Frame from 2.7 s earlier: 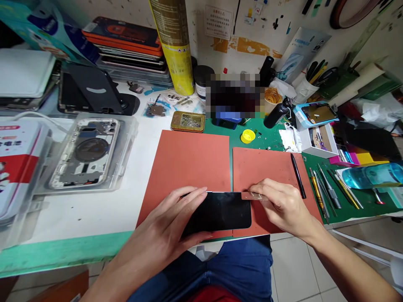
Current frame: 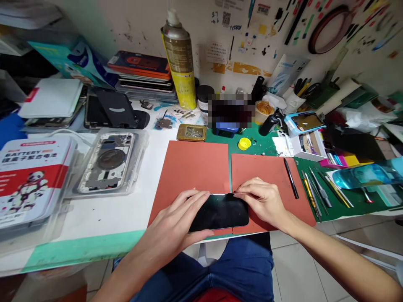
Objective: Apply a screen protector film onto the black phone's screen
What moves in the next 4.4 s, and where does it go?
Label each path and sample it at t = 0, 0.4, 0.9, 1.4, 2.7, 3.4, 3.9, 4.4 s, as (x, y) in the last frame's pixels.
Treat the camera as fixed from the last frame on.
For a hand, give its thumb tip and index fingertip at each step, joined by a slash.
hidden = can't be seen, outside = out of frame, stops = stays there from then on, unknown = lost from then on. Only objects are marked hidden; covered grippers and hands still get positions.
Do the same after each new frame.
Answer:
thin shiny pry card: (241, 195) (238, 192) (237, 182) (237, 180) (238, 180) (240, 191) stops
small black squeeze bottle: (269, 124) (269, 124) (275, 121) (267, 193) (259, 193) (271, 126) (267, 128) (267, 128)
left hand: (211, 230)/(210, 195) (206, 231)/(211, 196) (204, 221)/(209, 194) (205, 221)/(206, 189) (205, 222)/(207, 189) (205, 229)/(211, 195) (209, 234)/(208, 193) (207, 230)/(204, 197)
right hand: (238, 192)/(234, 196) (260, 176)/(253, 170) (265, 127)/(276, 120) (279, 196)/(264, 184) (275, 198)/(254, 188) (261, 130)/(268, 127) (241, 202)/(237, 195) (239, 193)/(233, 196)

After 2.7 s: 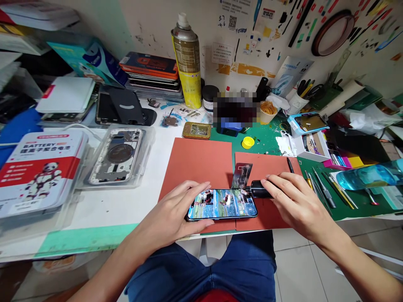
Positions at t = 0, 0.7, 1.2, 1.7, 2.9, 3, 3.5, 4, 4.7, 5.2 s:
thin shiny pry card: (242, 176) (244, 187) (242, 188) (242, 189) (234, 190) (231, 189) (233, 185) (231, 177) stops
small black squeeze bottle: (263, 189) (275, 125) (271, 127) (271, 127) (271, 127) (271, 127) (271, 127) (266, 145) (256, 189) (257, 187)
left hand: (209, 216)/(211, 184) (209, 223)/(216, 190) (213, 228)/(213, 188) (211, 224)/(209, 191) (212, 228)/(212, 192) (212, 227)/(211, 189) (205, 223)/(207, 189) (206, 219)/(205, 186) (207, 222)/(206, 186) (207, 222)/(204, 187)
right hand: (278, 194)/(258, 183) (265, 129)/(272, 127) (245, 198)/(240, 191) (243, 189)/(237, 192) (234, 188)/(228, 192) (232, 191)/(226, 192) (265, 139)/(283, 124) unknown

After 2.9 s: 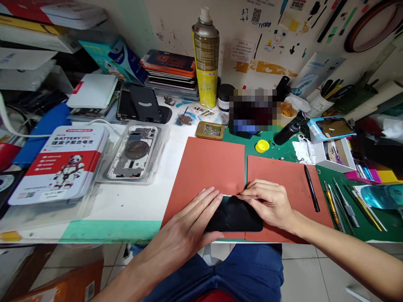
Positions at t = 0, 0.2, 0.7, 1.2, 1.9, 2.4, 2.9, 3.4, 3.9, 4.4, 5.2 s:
thin shiny pry card: (246, 197) (244, 196) (246, 192) (244, 183) (244, 182) (245, 183) (246, 192) (245, 195) (246, 197) (249, 199) (249, 196)
small black squeeze bottle: (287, 132) (287, 132) (287, 132) (283, 152) (272, 199) (273, 198) (304, 133) (291, 128) stops
left hand: (221, 235)/(224, 198) (221, 234)/(223, 194) (214, 229)/(219, 193) (216, 225)/(216, 190) (217, 228)/(217, 190) (216, 228)/(215, 190) (215, 231)/(219, 195) (216, 235)/(218, 195) (233, 237)/(230, 197) (232, 237)/(229, 196) (231, 240)/(229, 194)
right hand: (246, 195)/(240, 199) (244, 197)/(238, 199) (281, 144)/(303, 129) unknown

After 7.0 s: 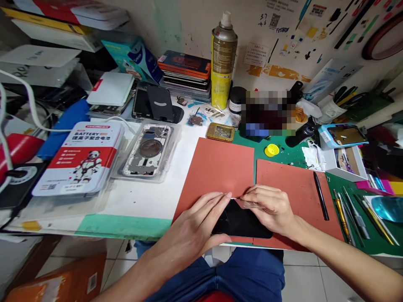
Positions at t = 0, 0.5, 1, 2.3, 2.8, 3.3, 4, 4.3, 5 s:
thin shiny pry card: (244, 200) (240, 197) hidden (246, 184) (246, 184) (245, 197) (247, 200) (251, 201) (247, 203)
small black squeeze bottle: (301, 133) (301, 133) (299, 134) (276, 206) (283, 202) (292, 168) (300, 136) stops
left hand: (231, 237)/(235, 197) (219, 229)/(225, 193) unknown
right hand: (249, 201)/(242, 204) (294, 169)/(293, 161) (287, 133)/(302, 125) (287, 207)/(264, 198) (288, 203)/(276, 192) unknown

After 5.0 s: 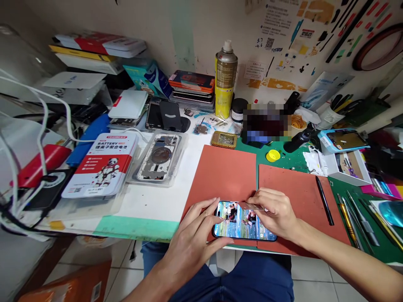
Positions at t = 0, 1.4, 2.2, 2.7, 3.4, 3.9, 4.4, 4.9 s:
thin shiny pry card: (250, 206) (243, 190) (245, 200) (253, 205) (267, 206) (267, 205) stops
left hand: (228, 234)/(222, 223) (233, 240)/(232, 205) (238, 241)/(237, 201) (235, 240)/(234, 201) (234, 239)/(234, 202) (234, 237)/(233, 201) (239, 238)/(232, 200) (235, 233)/(235, 204)
right hand: (253, 203)/(246, 207) (238, 198)/(239, 202) (240, 203)/(238, 205) (252, 204)/(243, 204) (266, 206)/(258, 206) (266, 205)/(258, 207) (305, 190)/(298, 186) (290, 155)/(299, 148)

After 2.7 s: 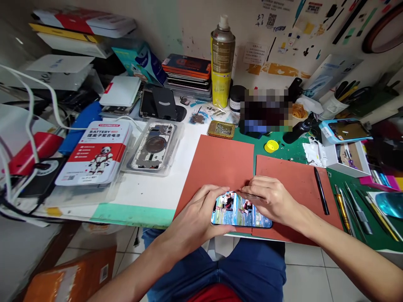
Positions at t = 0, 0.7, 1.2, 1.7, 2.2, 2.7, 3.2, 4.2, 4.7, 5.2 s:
thin shiny pry card: (248, 195) (263, 196) (263, 195) (261, 192) (264, 192) (263, 186) (261, 180) (262, 181) (261, 181) (260, 192)
small black squeeze bottle: (298, 130) (298, 130) (298, 130) (298, 130) (298, 130) (306, 134) (300, 202) (289, 199) (337, 162) (293, 131)
right hand: (248, 194)/(238, 194) (261, 195)/(254, 196) (261, 195)/(253, 196) (301, 180)/(295, 177) (288, 145)/(298, 139) (297, 140)/(310, 129) (301, 210)/(302, 194) (300, 205)/(290, 192) (320, 169)/(338, 153) (294, 145)/(302, 136)

